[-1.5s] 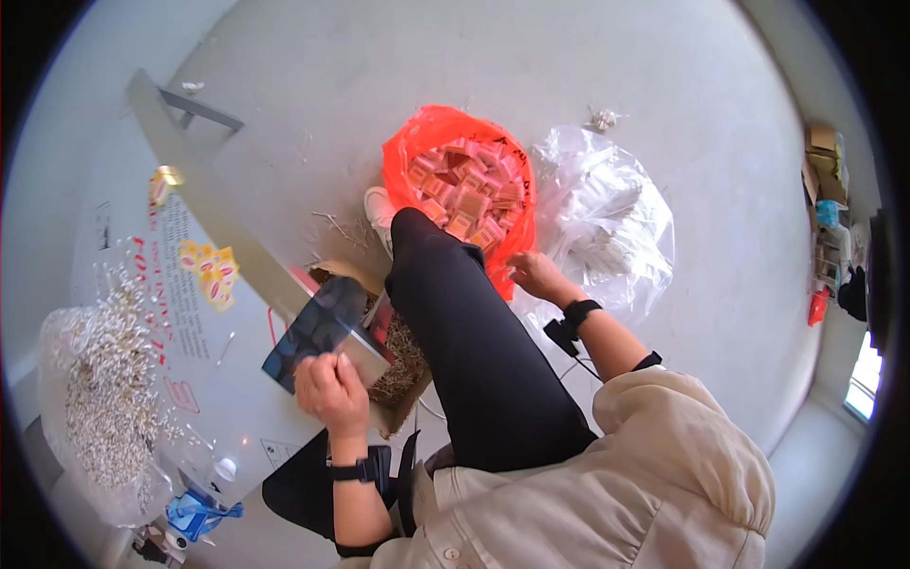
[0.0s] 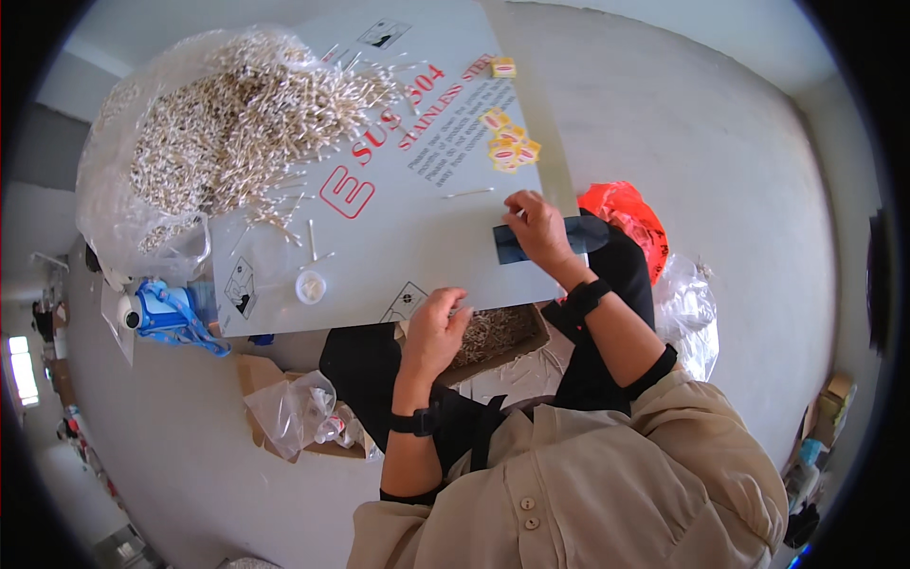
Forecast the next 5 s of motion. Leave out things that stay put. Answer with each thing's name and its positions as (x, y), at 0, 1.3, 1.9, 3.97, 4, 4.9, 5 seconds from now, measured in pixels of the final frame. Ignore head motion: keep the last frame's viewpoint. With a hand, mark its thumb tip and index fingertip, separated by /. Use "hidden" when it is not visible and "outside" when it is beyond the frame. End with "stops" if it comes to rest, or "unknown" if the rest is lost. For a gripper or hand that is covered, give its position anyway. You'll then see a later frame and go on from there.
small clear plastic bag: hidden (272, 260) (272, 260) (438, 358) (461, 357) (567, 303) (563, 310)
left hand: (468, 311)/(461, 294) (305, 295)/(301, 297) (317, 283)/(302, 290) (429, 336)/(429, 333) (459, 348)/(460, 345) (542, 309)/(533, 318) (553, 303)/(543, 313)
right hand: (508, 216)/(510, 208) (480, 284)/(476, 282) (480, 286)/(478, 287) (468, 340)/(452, 267) (469, 352)/(444, 284) (577, 295)/(590, 285) (562, 303)/(570, 294)

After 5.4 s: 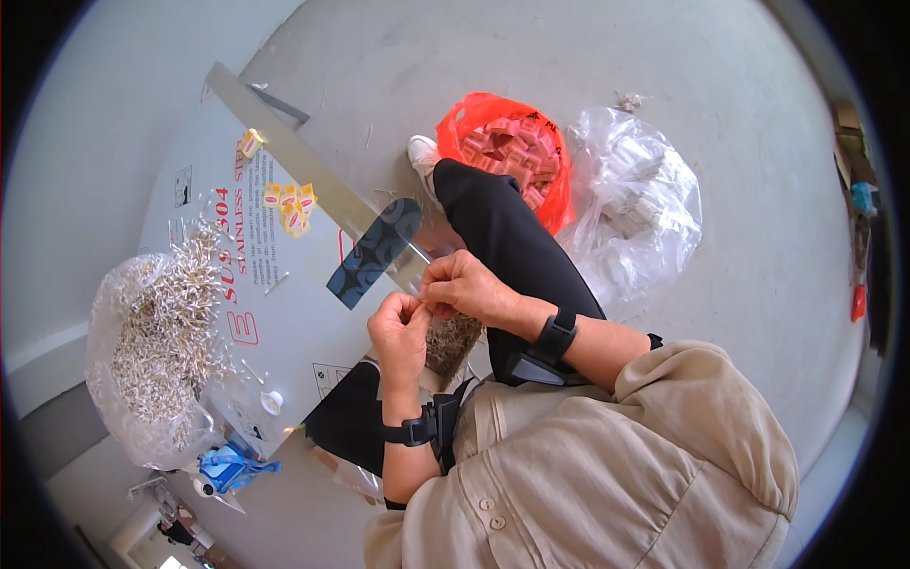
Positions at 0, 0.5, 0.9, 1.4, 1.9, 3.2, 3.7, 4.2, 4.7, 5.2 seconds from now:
small clear plastic bag: (431, 309) (431, 306) (421, 286) (435, 170) (440, 174) (415, 212) (424, 213) stops
small bunch of cotton swabs: hidden hidden hidden hidden hidden hidden hidden (237, 356) (237, 356) (240, 332)
left hand: (431, 297)/(422, 313) (419, 294)/(418, 305) (404, 279)/(407, 267) (406, 177)/(405, 172) (407, 187)/(408, 179) (376, 222)/(375, 222) (260, 351)/(260, 352) (259, 389)/(245, 390) (246, 402)/(228, 399) (230, 339)/(229, 335)
right hand: (418, 294)/(427, 304) (425, 290)/(432, 298) (427, 281)/(433, 283) (439, 188)/(437, 197) (432, 197)/(434, 206) (409, 251)/(428, 254) (404, 285)/(416, 282) (365, 316)/(369, 310) stops

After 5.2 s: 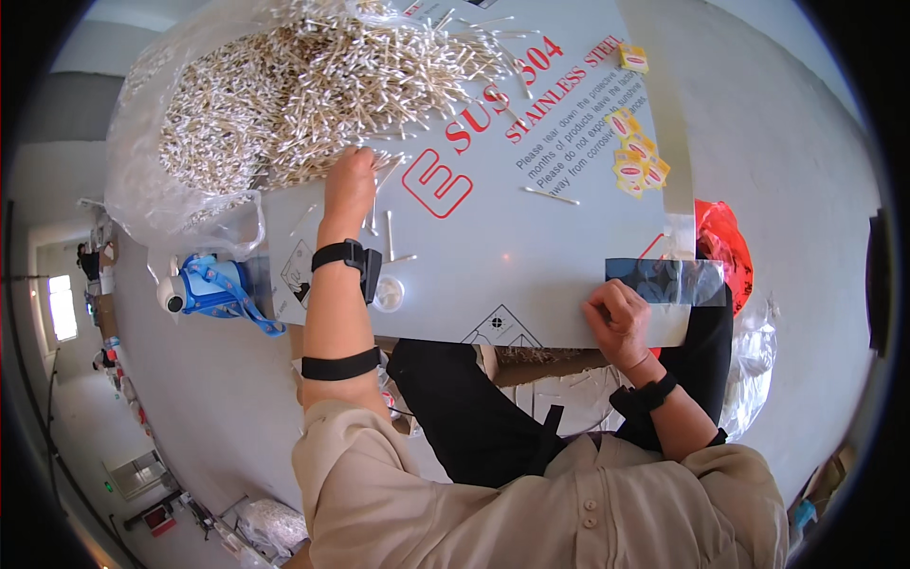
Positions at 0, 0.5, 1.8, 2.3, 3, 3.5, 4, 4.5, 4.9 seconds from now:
small bunch of cotton swabs: (378, 171) (521, 180) (523, 191) (523, 206) (530, 215) (520, 215) stops
left hand: (365, 168)/(370, 164) (500, 188)/(503, 178) (515, 216)/(513, 209) (525, 244)/(529, 239) (516, 212)/(518, 200) (500, 226)/(497, 221) (458, 283)/(457, 278) (482, 319)/(488, 313) (476, 218)/(477, 213)
right hand: (591, 305)/(601, 308) (586, 302)/(597, 303) (575, 272)/(578, 268) (565, 218)/(569, 217) (564, 236)/(566, 225) (549, 204)/(547, 197) (553, 200)/(551, 196) stops

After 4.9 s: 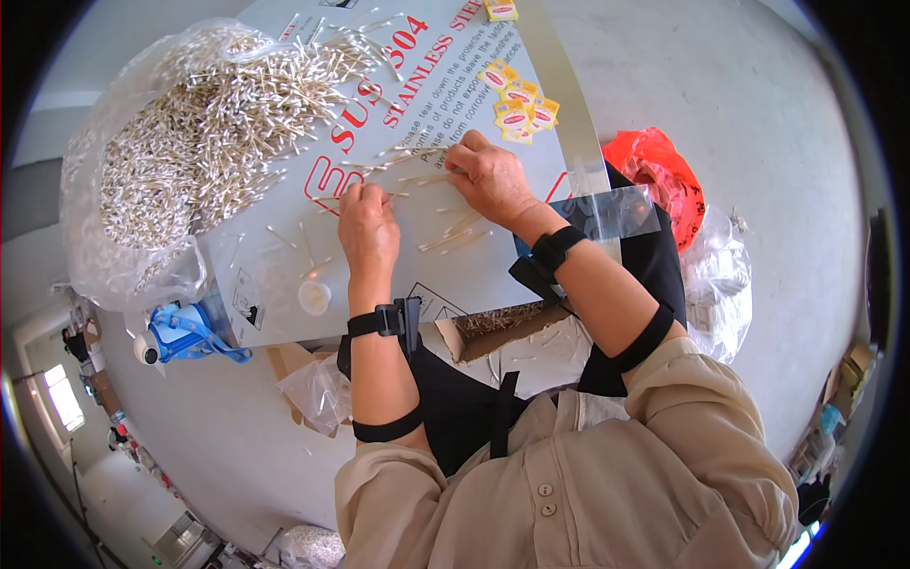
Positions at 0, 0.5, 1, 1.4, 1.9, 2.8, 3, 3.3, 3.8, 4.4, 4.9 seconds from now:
small bunch of cotton swabs: (422, 188) (425, 190) (432, 190) (436, 198) (441, 205) (446, 211) (448, 212) (450, 220) (452, 215) stops
left hand: (384, 206)/(381, 201) (424, 277)/(422, 264) (378, 192)/(378, 188) (383, 183)/(377, 161) (375, 175)/(373, 169) (377, 183)/(373, 178) (382, 180)/(378, 175) (419, 177)/(418, 172) (411, 195)/(409, 187) (401, 181)/(401, 174) (417, 201)/(414, 195)
right hand: (454, 174)/(454, 168) (456, 171)/(458, 166) (463, 177)/(466, 179) (465, 188)/(469, 172) (435, 150)/(428, 144) (448, 163)/(443, 158) (455, 169)/(455, 163) (461, 186)/(462, 183) (488, 196)/(491, 192) (496, 201)/(497, 197) (496, 199)/(499, 189)

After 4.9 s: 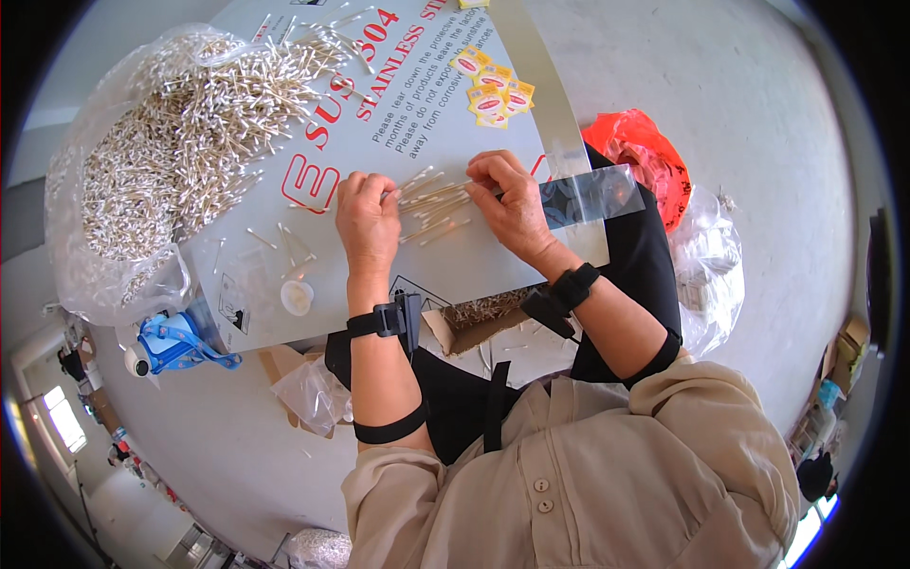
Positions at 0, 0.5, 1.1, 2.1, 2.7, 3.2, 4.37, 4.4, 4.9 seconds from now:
small bunch of cotton swabs: (434, 203) (437, 204) (431, 205) (442, 202) (439, 205) (440, 202) (433, 200) (433, 200) (458, 204)
left hand: (393, 195)/(389, 189) (400, 170)/(395, 171) (425, 237)/(406, 244) (413, 186)/(412, 184) (407, 209)/(407, 197) (408, 184)/(407, 182) (440, 250)/(433, 250) (442, 248)/(435, 249) (474, 235)/(431, 187)
right hand: (473, 188)/(475, 177) (474, 186)/(476, 179) (476, 184)/(473, 172) (479, 192)/(474, 177) (473, 186)/(470, 174) (474, 189)/(472, 175) (470, 176)/(470, 165) (470, 176)/(471, 165) (475, 171)/(463, 150)

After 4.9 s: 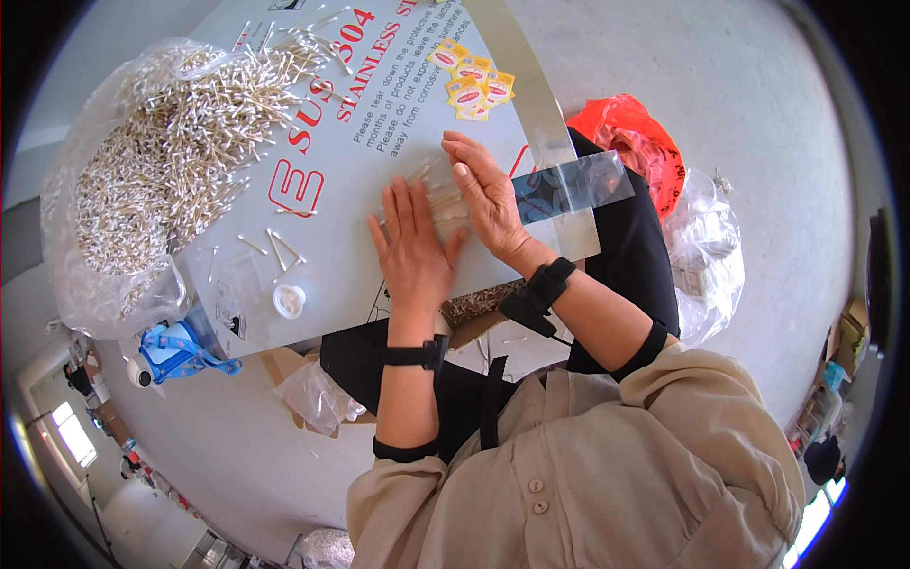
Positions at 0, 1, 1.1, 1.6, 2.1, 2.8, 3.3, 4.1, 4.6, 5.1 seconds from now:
left hand: (461, 229)/(414, 183) (414, 196)/(380, 162) (447, 205)/(405, 166) (466, 221)/(415, 177) (392, 178)/(363, 151) (453, 236)/(431, 193) (420, 197)/(420, 191) (421, 207)/(421, 190) (462, 225)/(422, 175) (421, 204)/(421, 200)
right hand: (456, 165)/(443, 145) (452, 135)/(439, 124) (458, 140)/(443, 131) (438, 139)/(421, 132) (447, 134)/(425, 130) (489, 155)/(470, 150) (488, 160)/(471, 159) (487, 159)/(475, 159) (483, 186)/(473, 174) (459, 176)/(458, 171)

